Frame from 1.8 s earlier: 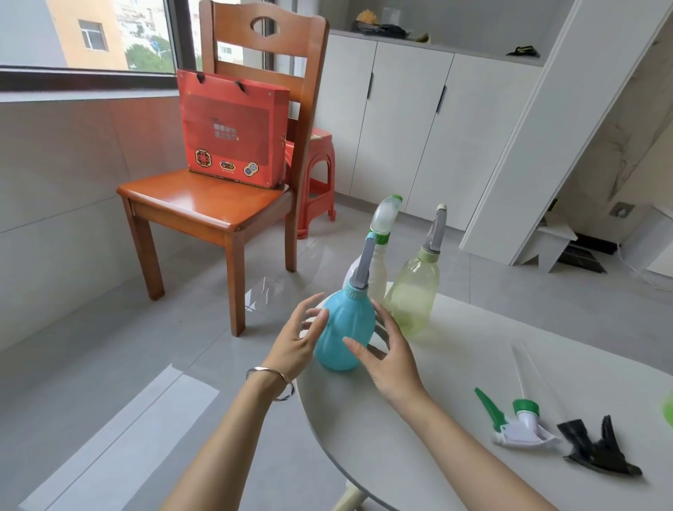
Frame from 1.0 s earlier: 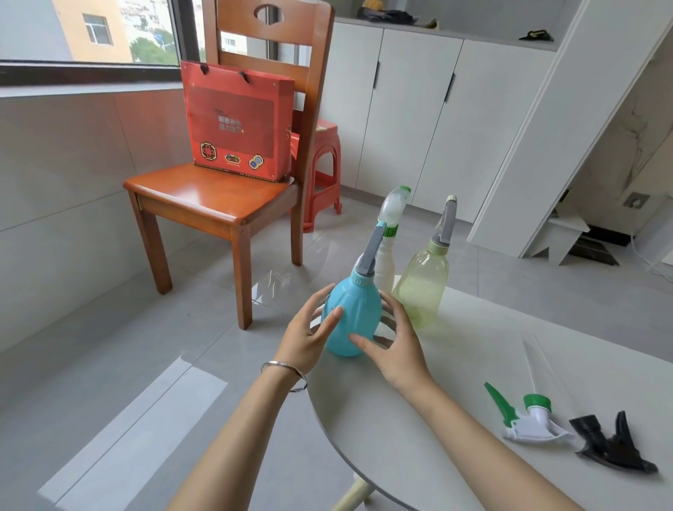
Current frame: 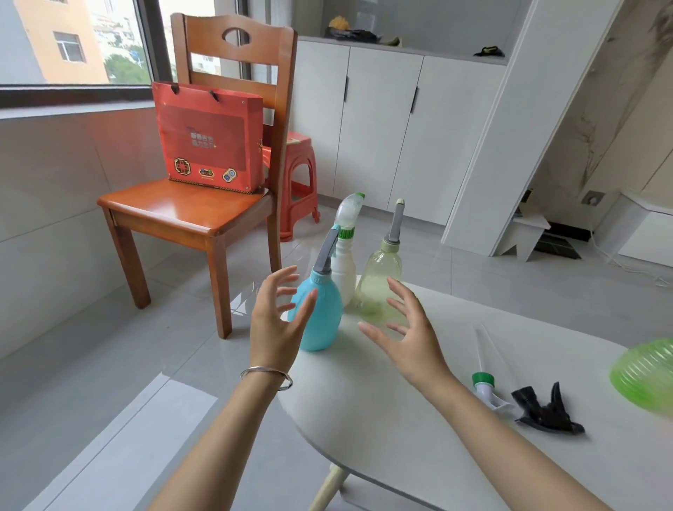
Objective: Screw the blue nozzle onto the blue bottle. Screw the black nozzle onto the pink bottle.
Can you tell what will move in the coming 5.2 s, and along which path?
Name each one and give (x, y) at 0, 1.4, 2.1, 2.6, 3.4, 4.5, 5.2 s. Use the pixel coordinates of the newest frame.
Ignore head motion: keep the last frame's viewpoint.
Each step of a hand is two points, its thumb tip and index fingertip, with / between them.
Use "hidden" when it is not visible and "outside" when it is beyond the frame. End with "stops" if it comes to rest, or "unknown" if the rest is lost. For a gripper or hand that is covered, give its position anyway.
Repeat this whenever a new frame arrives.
pink bottle: hidden outside outside (606, 353) (488, 340) (474, 352) (503, 351)
black spray nozzle: (547, 414) (547, 414) (547, 414) (547, 414) (551, 409) (621, 358) (597, 374)
left hand: (315, 290)/(299, 269) outside outside (626, 405)/(589, 324) (509, 373)/(462, 308) (492, 387)/(457, 322) (517, 369)/(477, 334)
right hand: (361, 325)/(388, 278) outside outside (641, 358)/(607, 343) (555, 429)/(546, 387) (622, 341)/(611, 344) (576, 360)/(566, 347)

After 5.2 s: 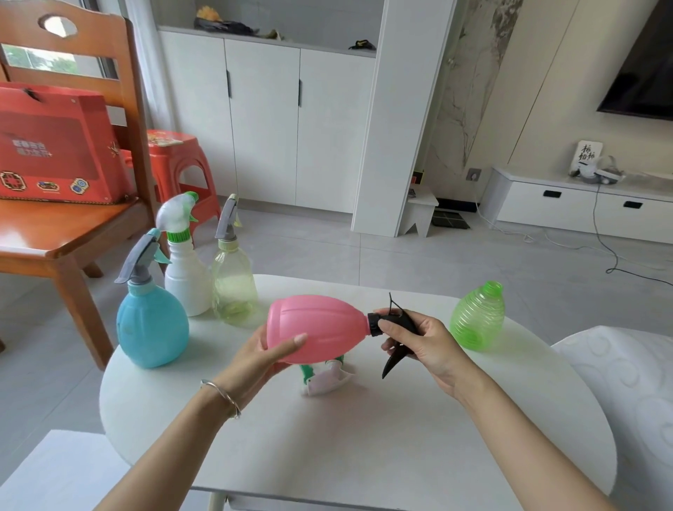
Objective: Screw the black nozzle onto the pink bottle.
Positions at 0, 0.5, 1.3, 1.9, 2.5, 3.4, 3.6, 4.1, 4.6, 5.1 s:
pink bottle: (317, 329) (318, 339) (325, 335) (324, 340) (319, 350) (308, 336) (287, 312) (294, 319) (246, 327) (228, 343)
black spray nozzle: (396, 332) (396, 332) (400, 335) (400, 336) (397, 339) (379, 298) (336, 260) (329, 262) (265, 252) (228, 278)
left hand: (309, 345)/(308, 316) (288, 321)/(313, 335) (307, 350)/(306, 312) (308, 345)/(308, 314) (303, 339)/(312, 328) (278, 325)/(306, 314) (267, 314)/(279, 293) (275, 324)/(277, 289) (154, 291)/(110, 255) (167, 317)/(134, 290)
right hand: (380, 324)/(373, 314) (378, 322)/(372, 315) (379, 324)/(375, 324) (380, 323)/(375, 321) (372, 330)/(369, 328) (367, 300)/(376, 285) (347, 288)/(359, 275) (284, 305)/(292, 301) (221, 343)/(249, 296) (200, 365)/(222, 306)

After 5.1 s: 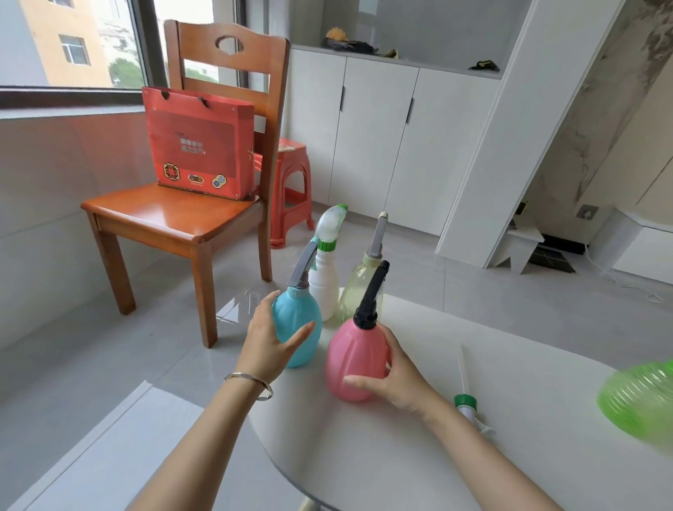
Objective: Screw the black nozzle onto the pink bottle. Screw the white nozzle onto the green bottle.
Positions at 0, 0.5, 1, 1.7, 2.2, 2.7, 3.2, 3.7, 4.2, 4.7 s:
pink bottle: (356, 359) (346, 355) (345, 353) (347, 351) (339, 349) stops
black spray nozzle: (371, 296) (359, 290) stops
green ribbed bottle: (641, 400) (641, 400) (641, 400) (641, 400) (641, 400) (641, 400) (641, 400) (649, 396) (602, 369) (461, 354)
left hand: (313, 323)/(283, 290) (312, 322)/(288, 290) (312, 322)/(286, 289) (311, 326)/(284, 291) (316, 296)/(269, 259) (522, 325)/(480, 264) (627, 373)/(587, 338) (632, 376)/(633, 376) (624, 370)/(597, 347) (478, 366)/(448, 332)
right hand: (345, 381)/(360, 322) (336, 378)/(356, 322) (334, 376)/(354, 321) (335, 372)/(358, 316) (355, 351)/(386, 297) (633, 327)/(664, 281) outside (655, 401)/(658, 375) (636, 373)/(599, 360) (501, 408)/(497, 374)

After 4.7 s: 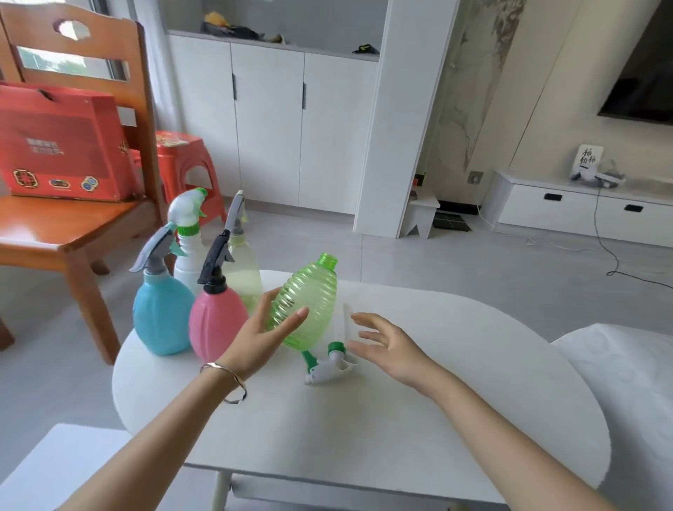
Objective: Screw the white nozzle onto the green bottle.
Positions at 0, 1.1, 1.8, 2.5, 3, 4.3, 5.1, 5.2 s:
green ribbed bottle: (305, 305) (300, 324) (307, 334) (324, 347) (330, 344) (335, 330) (343, 344) (343, 339)
white nozzle with green trigger: (329, 366) (434, 284) (443, 290) (429, 289) (399, 296) (402, 289) (385, 279) (386, 274)
left hand: (309, 310)/(295, 288) (301, 328)/(287, 308) (308, 340)/(294, 317) (327, 355)/(321, 320) (322, 328)/(324, 328) (325, 332)/(323, 307) (351, 353)/(348, 332) (351, 354)/(346, 327)
right hand: (344, 343)/(348, 317) (437, 280)/(424, 274) (445, 291)/(432, 281) (432, 285)/(415, 283) (378, 324)/(376, 315) (378, 311)/(377, 303) (376, 289)/(365, 284) (373, 286)/(364, 280)

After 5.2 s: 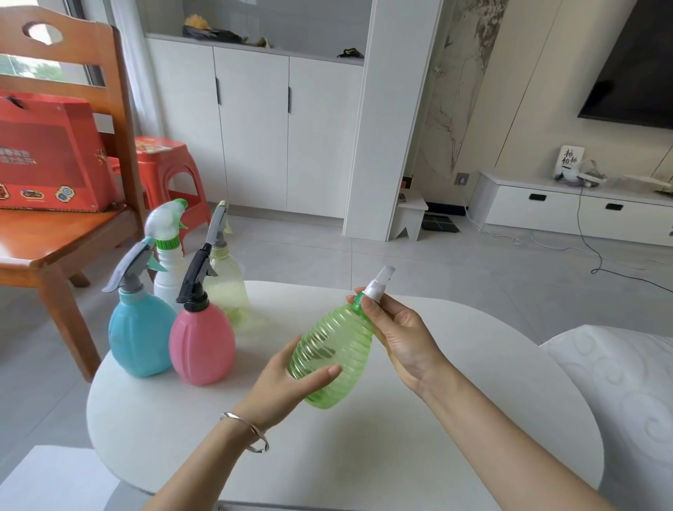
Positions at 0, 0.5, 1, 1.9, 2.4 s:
green ribbed bottle: (332, 355) (294, 315) (135, 334) (135, 391) (132, 391)
white nozzle with green trigger: (375, 287) (327, 230) (131, 222) (140, 316) (138, 317)
left hand: (340, 373)/(335, 342) (298, 335)/(290, 298) (90, 338)/(125, 294) (127, 392)/(128, 361) (110, 398)/(128, 358)
right hand: (362, 300)/(353, 293) (316, 300)/(306, 277) (148, 352)/(169, 297) (129, 412)/(163, 365) (132, 410)/(164, 365)

